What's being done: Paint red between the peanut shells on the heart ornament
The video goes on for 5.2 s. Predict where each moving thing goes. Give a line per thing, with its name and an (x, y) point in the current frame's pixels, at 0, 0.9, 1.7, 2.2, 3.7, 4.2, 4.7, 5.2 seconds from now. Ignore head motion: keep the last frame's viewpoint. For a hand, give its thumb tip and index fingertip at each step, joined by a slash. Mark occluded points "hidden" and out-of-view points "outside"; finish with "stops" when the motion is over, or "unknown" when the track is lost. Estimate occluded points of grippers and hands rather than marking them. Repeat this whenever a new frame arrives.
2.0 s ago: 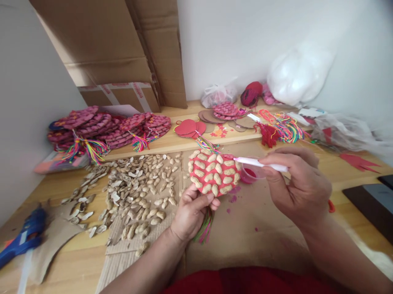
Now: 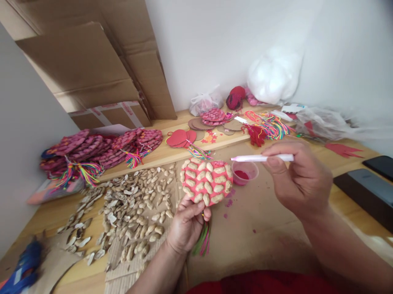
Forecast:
red heart ornament with peanut shells and tassel: (206, 180) (205, 180) (212, 184) (214, 186) stops
white paint marker with pink tip: (262, 158) (249, 166) (272, 158) (271, 159) (267, 162) (271, 162) stops
left hand: (206, 204)/(202, 195) (207, 201)/(200, 184) (212, 205)/(206, 194) (212, 209)/(207, 190) (213, 207)/(208, 196) stops
right hand: (270, 159)/(266, 157) (248, 162)/(249, 164) (283, 153)/(275, 153) (281, 154)/(273, 155) (274, 159)/(268, 159) (275, 162)/(270, 160) (279, 160)/(273, 158) (277, 164)/(271, 161)

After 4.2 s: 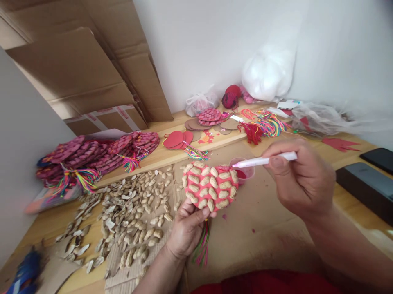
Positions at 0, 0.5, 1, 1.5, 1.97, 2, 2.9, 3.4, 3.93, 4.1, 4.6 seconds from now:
left hand: (210, 208)/(206, 196) (212, 208)/(207, 199) (212, 207)/(207, 198) (204, 201)/(200, 198) stops

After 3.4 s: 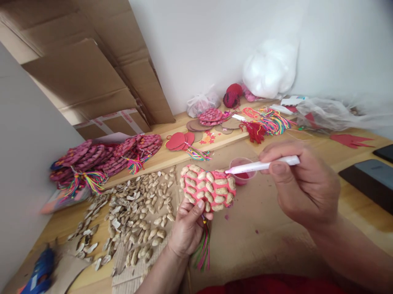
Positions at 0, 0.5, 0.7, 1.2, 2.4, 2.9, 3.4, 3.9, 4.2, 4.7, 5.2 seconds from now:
red heart ornament with peanut shells and tassel: (208, 189) (207, 188) (208, 187) (206, 189) (204, 190) (206, 191) (205, 191) (199, 185) (200, 185) stops
white paint marker with pink tip: (262, 166) (259, 166) (261, 167) (262, 167) (265, 168) (266, 167) (262, 168) (251, 165) (247, 163) stops
right hand: (270, 164)/(264, 161) (266, 167)/(261, 163) (267, 166)/(262, 164) (269, 166)/(263, 162) (272, 165)/(267, 164) (276, 163)/(268, 163) (272, 164)/(265, 165) (251, 159)/(253, 161) (246, 161)/(248, 163) (244, 162)/(246, 163) (247, 160)/(249, 161)

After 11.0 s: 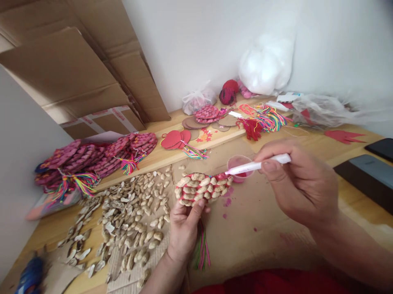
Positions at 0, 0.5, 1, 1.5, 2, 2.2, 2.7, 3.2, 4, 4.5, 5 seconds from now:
white paint marker with pink tip: (258, 165) (260, 167) (260, 168) (258, 165) (262, 164) (265, 164) (263, 165) (264, 164) (260, 166) (258, 166) (256, 156)
left hand: (202, 201)/(200, 197) (201, 201)/(200, 195) (202, 199)/(198, 194) (202, 200)/(198, 197) (202, 200)/(198, 197) (201, 199)/(198, 197) (200, 202)/(197, 198) (201, 200)/(198, 198) (202, 201)/(200, 197) (202, 199)/(198, 197) (201, 197)/(195, 188)
right hand: (263, 164)/(258, 164) (261, 166)/(258, 165) (265, 164)/(260, 167) (265, 162)/(260, 163) (268, 161)/(263, 162) (273, 160)/(266, 159) (271, 162)/(265, 161) (271, 161)/(264, 160) (266, 164)/(260, 164) (264, 164)/(257, 163) (258, 148)/(256, 152)

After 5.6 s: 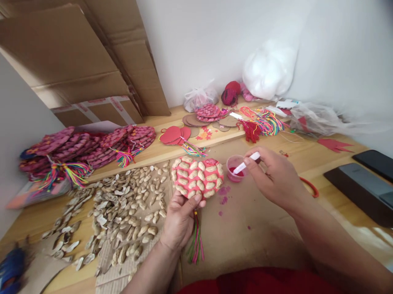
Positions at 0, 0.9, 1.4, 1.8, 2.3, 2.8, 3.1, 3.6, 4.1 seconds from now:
white paint marker with pink tip: (246, 163) (242, 167) (250, 162) (268, 158) (252, 168) (253, 166) (253, 170) (251, 169) (250, 172)
right hand: (245, 159)/(245, 162) (241, 164)/(240, 165) (247, 160)/(248, 161) (271, 156)/(269, 149) (253, 169)/(250, 165) (255, 170)/(252, 165) (253, 172)/(250, 168) (251, 172)/(249, 168) (249, 174)/(247, 173)

